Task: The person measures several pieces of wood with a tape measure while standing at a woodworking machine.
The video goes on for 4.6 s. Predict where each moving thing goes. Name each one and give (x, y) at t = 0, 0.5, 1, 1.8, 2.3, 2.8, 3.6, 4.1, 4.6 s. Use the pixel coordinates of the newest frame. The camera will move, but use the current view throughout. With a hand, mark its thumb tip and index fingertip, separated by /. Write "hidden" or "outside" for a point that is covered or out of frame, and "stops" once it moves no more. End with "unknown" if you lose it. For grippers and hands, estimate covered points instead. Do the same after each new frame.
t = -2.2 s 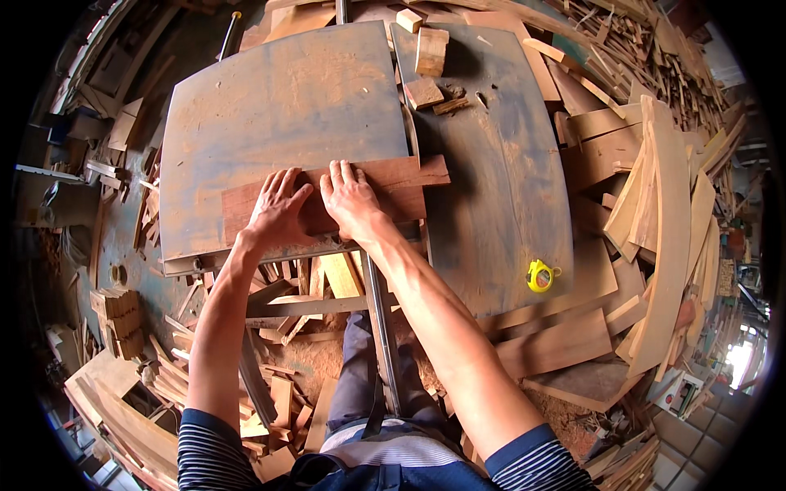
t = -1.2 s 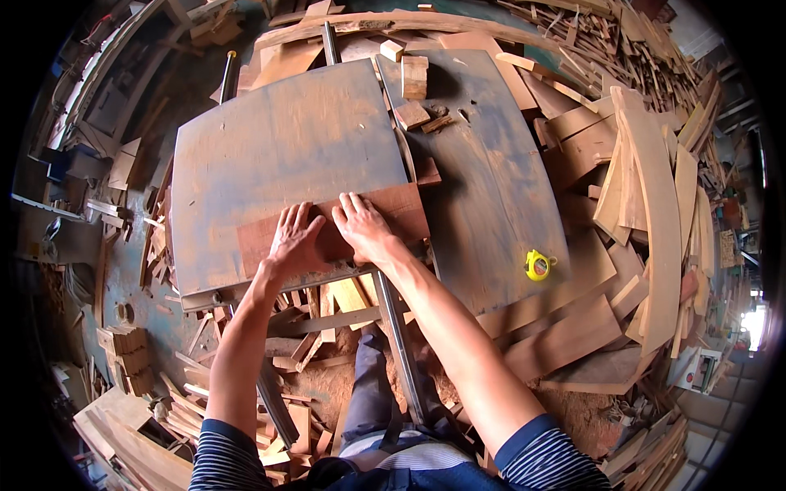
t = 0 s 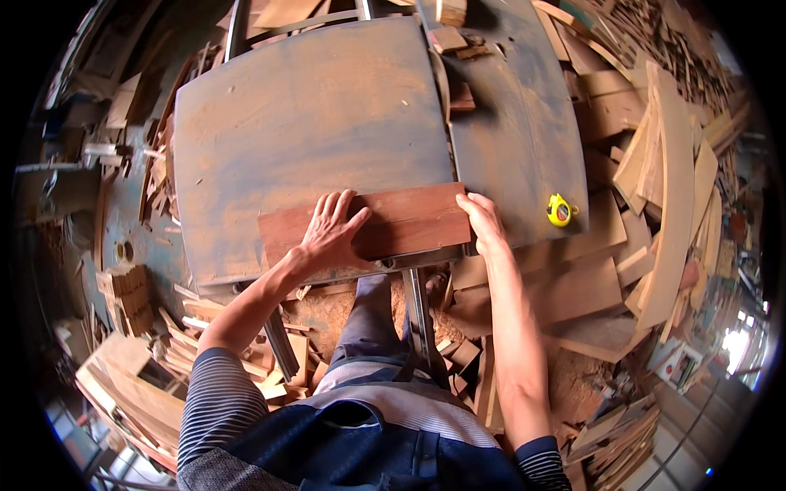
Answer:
reddish-brown wooden boards: (366, 227) (400, 236) (577, 342) (558, 418) (521, 436) (472, 488) (493, 485) stops
left hand: (369, 265)/(368, 209) (356, 266)/(363, 213) (509, 353)/(533, 302) (541, 395)/(542, 388) (514, 420)/(511, 413) (461, 399)/(459, 390) (436, 368)/(435, 360) (409, 337)/(406, 322) (421, 332)/(415, 317)
right hand: (463, 194)/(464, 206) (483, 203)/(470, 203) (516, 364)/(529, 314) (500, 430)/(521, 423) (478, 429)/(489, 425) (450, 467)/(447, 470) (429, 393)/(427, 390) (422, 393)/(427, 387) (435, 378)/(433, 379)

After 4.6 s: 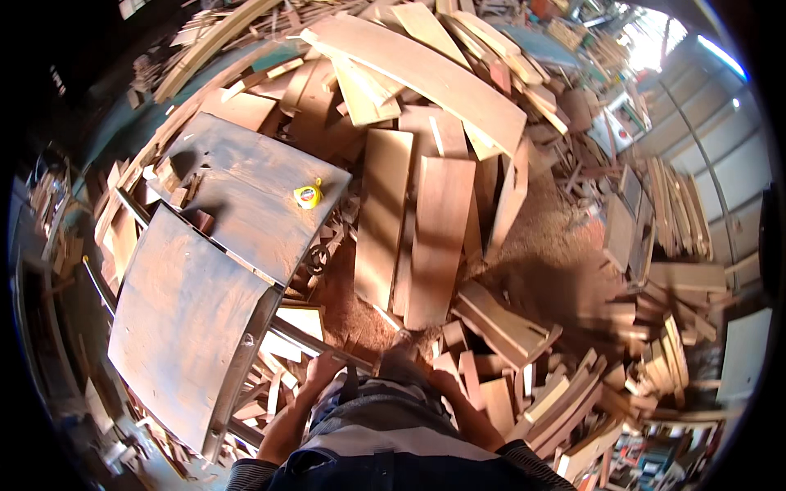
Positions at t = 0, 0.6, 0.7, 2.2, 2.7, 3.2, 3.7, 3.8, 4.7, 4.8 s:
long wide pale plank: (424, 74) (424, 74) (424, 74) (424, 74) (424, 74) (424, 74) (424, 74) (406, 86) (395, 92) (385, 98)
yellow tape measure: (308, 195) (308, 195) (308, 195) (308, 201) (335, 158) stops
left hand: (346, 362)/(336, 358) (333, 365)/(320, 360) (335, 362)/(323, 358) (314, 215)/(304, 202) (344, 179)/(340, 164) (346, 180)/(344, 166) (345, 183)/(342, 171) (345, 184)/(342, 172) (345, 178)/(342, 166) (341, 180)/(339, 167)
right hand: (424, 377)/(428, 378) (457, 364)/(458, 360) (460, 361)/(462, 357) (426, 292)/(429, 288) (386, 225)/(387, 218) (397, 207)/(399, 208) (474, 157)/(470, 162) (495, 157)/(489, 160) (463, 165)/(456, 165) (442, 174)/(438, 173)

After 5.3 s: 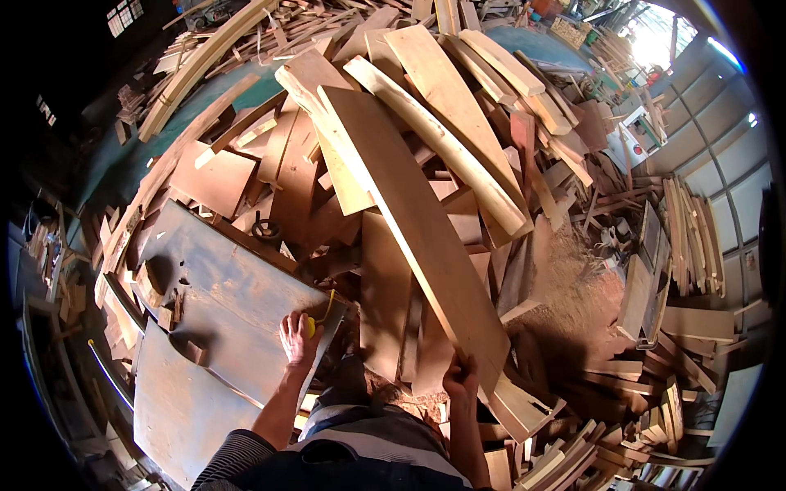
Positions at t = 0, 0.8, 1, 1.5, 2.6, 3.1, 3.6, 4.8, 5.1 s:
long wide pale plank: (420, 233) (408, 261) (410, 262) (369, 336) (296, 436) (279, 433) (275, 428) (284, 434) (282, 443)
left hand: (320, 330)/(306, 315) (402, 239)/(393, 243) (402, 244)/(402, 248) (400, 410)/(401, 400) outside (296, 470)/(286, 463) (285, 464)/(288, 460) (305, 462)/(314, 460) (306, 467)/(312, 460)
right hand: (473, 354)/(467, 350) (454, 411)/(446, 406) (449, 417)/(443, 411) (497, 451)/(487, 451) (383, 424)/(382, 420) (352, 427)/(351, 425) (402, 422)/(400, 423) (306, 327)/(301, 302) (304, 327)/(308, 315)

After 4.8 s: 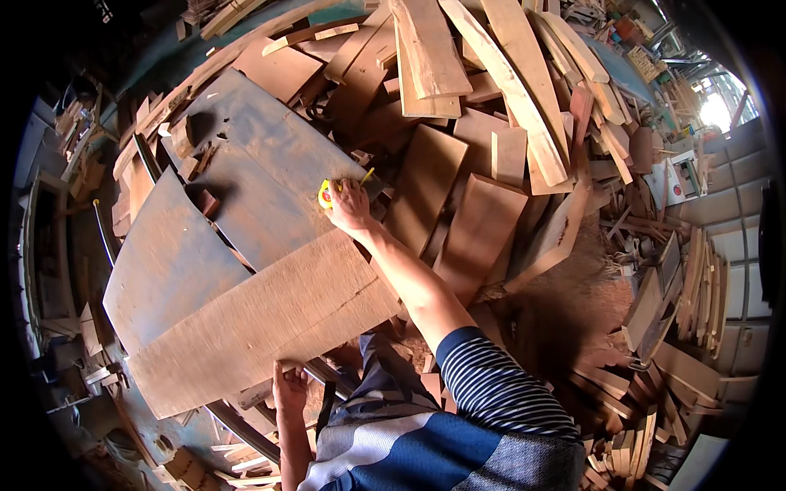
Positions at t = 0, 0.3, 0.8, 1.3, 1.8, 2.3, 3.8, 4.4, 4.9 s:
long wide pale plank: (264, 322) (258, 332) (233, 349) (202, 363) (202, 363) (202, 363) (242, 335) (230, 347) (233, 344)
yellow tape measure: (329, 194) (326, 195) (373, 309) (267, 403) (287, 397) (244, 371) (372, 242) stops
left hand: (276, 361)/(286, 361) (276, 366)/(284, 362) (271, 372)/(281, 369) (284, 384)/(295, 379) (178, 374)/(177, 373) (156, 400)/(162, 400) (234, 365)/(244, 366) stops
right hand: (328, 207)/(333, 178) (330, 199)/(337, 190) (416, 281)/(389, 273) (293, 395)/(290, 373) (351, 365)/(339, 344) (271, 357)/(261, 341) (384, 246)/(372, 226) stops

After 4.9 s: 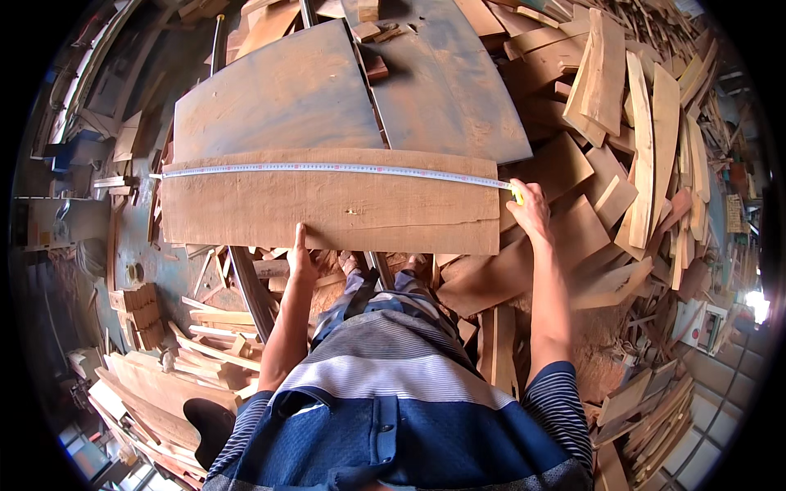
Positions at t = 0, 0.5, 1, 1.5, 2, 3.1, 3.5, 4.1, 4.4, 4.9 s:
long wide pale plank: (332, 199) (335, 197) (334, 198) (326, 201) (317, 201) (338, 199) (340, 199) (352, 198) (348, 204) (340, 202)
yellow tape measure: (517, 193) (515, 192) (516, 193) (436, 244) (422, 259) (485, 317) (490, 297) (522, 242) (517, 235) (522, 236)
left hand: (301, 223)/(303, 232) (299, 223)/(305, 236) (301, 223)/(305, 234) (304, 224)/(311, 232) (304, 224)/(311, 234) (302, 224)/(304, 234) (316, 223)/(322, 224) (318, 221)/(315, 225) (318, 222)/(309, 225) (322, 221)/(319, 226)
right hand: (512, 203)/(514, 181) (511, 203)/(513, 180) (510, 204)/(513, 181) (433, 255)/(426, 234) (414, 270)/(413, 247) (494, 308)/(492, 295) (492, 286)/(495, 275) (514, 218)/(509, 218) (503, 208)/(496, 215) (506, 206)/(508, 217)

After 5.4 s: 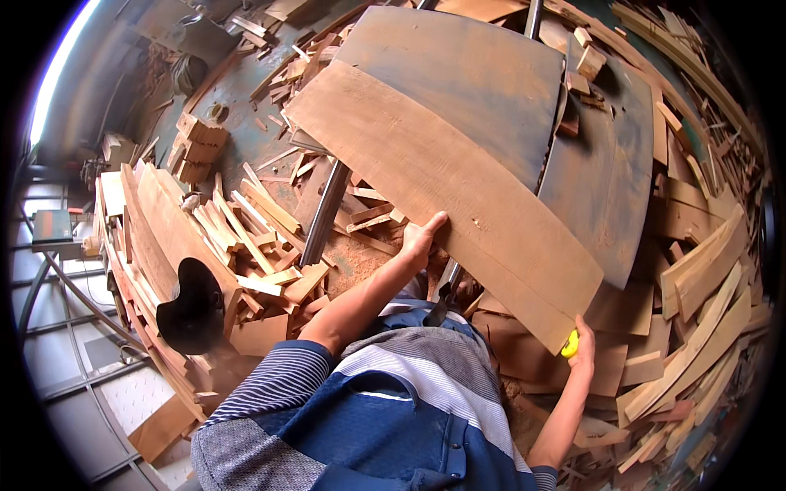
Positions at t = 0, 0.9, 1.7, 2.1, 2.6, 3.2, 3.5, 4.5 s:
long wide pale plank: (452, 193) (454, 192) (460, 195) (457, 194) (462, 199) stops

